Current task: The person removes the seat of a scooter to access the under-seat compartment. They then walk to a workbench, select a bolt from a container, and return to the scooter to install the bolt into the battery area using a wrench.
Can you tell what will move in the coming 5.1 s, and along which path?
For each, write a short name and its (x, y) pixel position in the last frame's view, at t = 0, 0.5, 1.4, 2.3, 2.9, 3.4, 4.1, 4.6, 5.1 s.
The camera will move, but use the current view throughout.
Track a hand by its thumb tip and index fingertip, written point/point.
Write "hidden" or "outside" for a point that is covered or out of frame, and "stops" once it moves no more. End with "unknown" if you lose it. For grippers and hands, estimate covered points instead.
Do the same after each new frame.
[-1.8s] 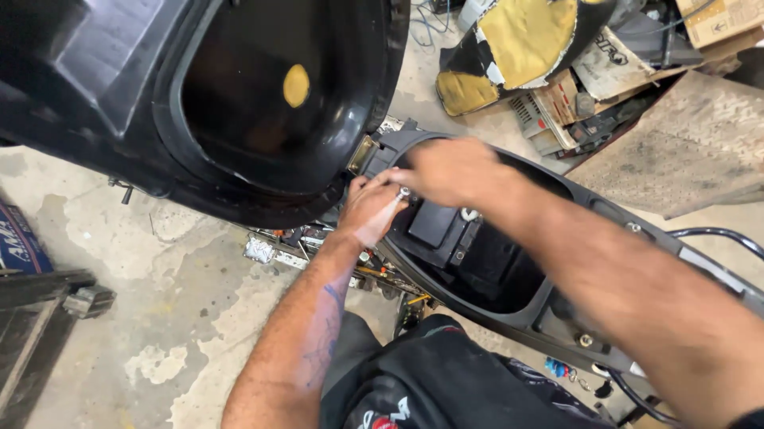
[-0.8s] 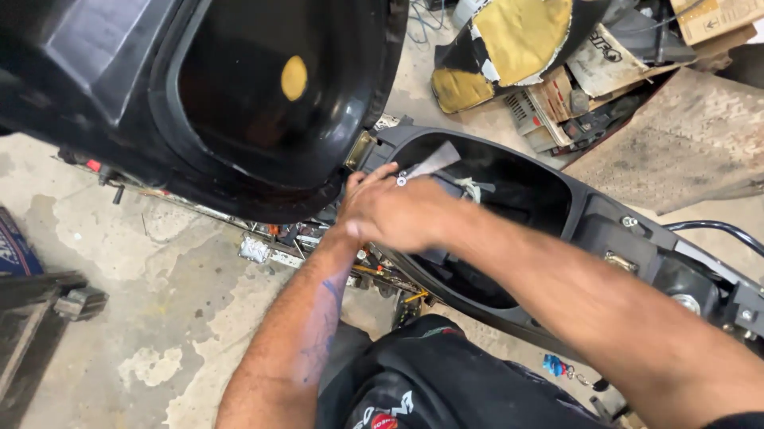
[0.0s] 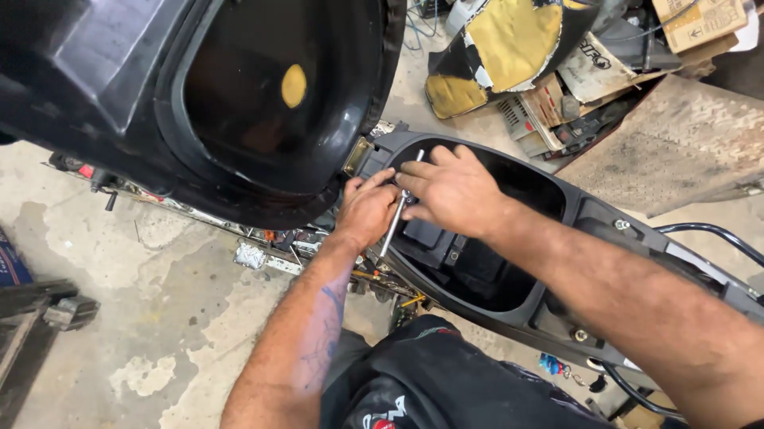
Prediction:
metal T-handle socket wrench: (403, 197) (402, 195) (398, 194) (401, 191) (401, 194) (387, 186) (408, 173) (438, 149) (443, 144)
left hand: (404, 208)/(399, 203) (402, 207)/(396, 205) (401, 206)/(395, 203) (399, 206)/(397, 204) (397, 206)/(397, 202) (398, 209)/(395, 208) (411, 195)/(407, 191) (429, 164)/(428, 159) (431, 159)/(429, 159)
right hand: (403, 214)/(403, 182) (405, 209)/(404, 176) (401, 201)/(399, 176) (393, 174)/(410, 189) (396, 179)/(409, 188) (387, 190)/(408, 199) (407, 183)/(417, 180) (439, 156)/(446, 151) (441, 151)/(441, 142)

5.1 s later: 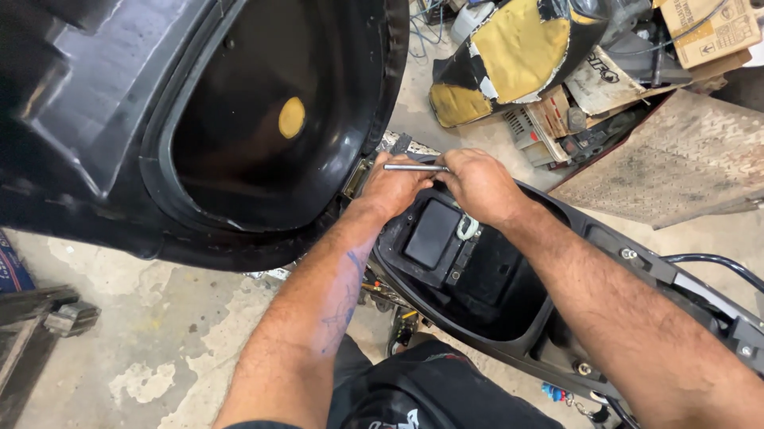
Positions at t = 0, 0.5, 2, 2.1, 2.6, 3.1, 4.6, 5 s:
metal T-handle socket wrench: (443, 168) (436, 201) (451, 182) (452, 191) (470, 202) (488, 222) (436, 184) (435, 183)
left hand: (431, 182)/(429, 181) (427, 200)/(424, 196) (434, 197)/(435, 191) (427, 197)/(426, 194) (416, 194)/(427, 164) (396, 190)/(412, 148) (429, 192)/(423, 192) (428, 195)/(425, 194)
right hand: (441, 177)/(441, 167) (440, 197)/(444, 198) (433, 233)/(455, 234) (427, 233)/(431, 222) (450, 206)/(458, 197) (474, 224)/(476, 217) (426, 173)/(437, 192) (425, 188)/(450, 195)

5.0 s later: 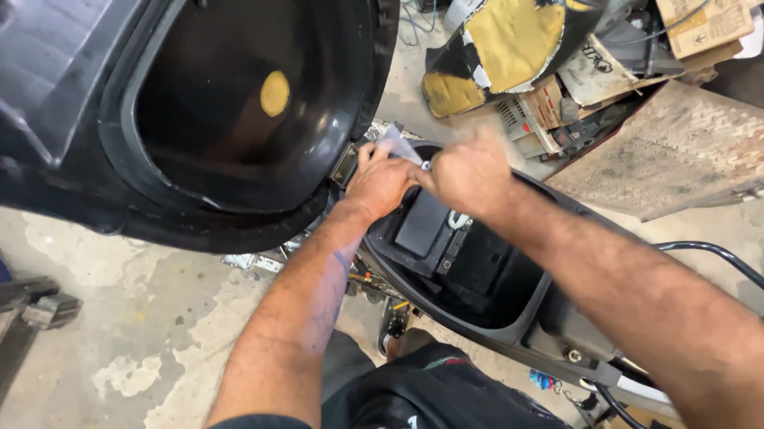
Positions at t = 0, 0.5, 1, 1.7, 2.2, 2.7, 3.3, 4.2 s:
right hand: (416, 170)/(441, 178) (415, 174)/(442, 171) (425, 193)/(441, 158) (417, 151)/(440, 166) (412, 169)/(442, 173) (420, 190)/(432, 147) (420, 177)/(441, 149) (420, 142)/(430, 182)

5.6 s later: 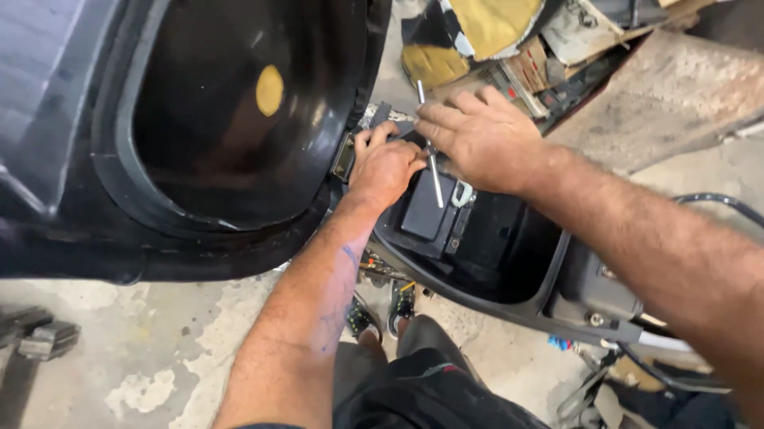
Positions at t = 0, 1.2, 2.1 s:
right hand: (441, 170)/(425, 123) (439, 150)/(435, 128) (416, 146)/(449, 153)

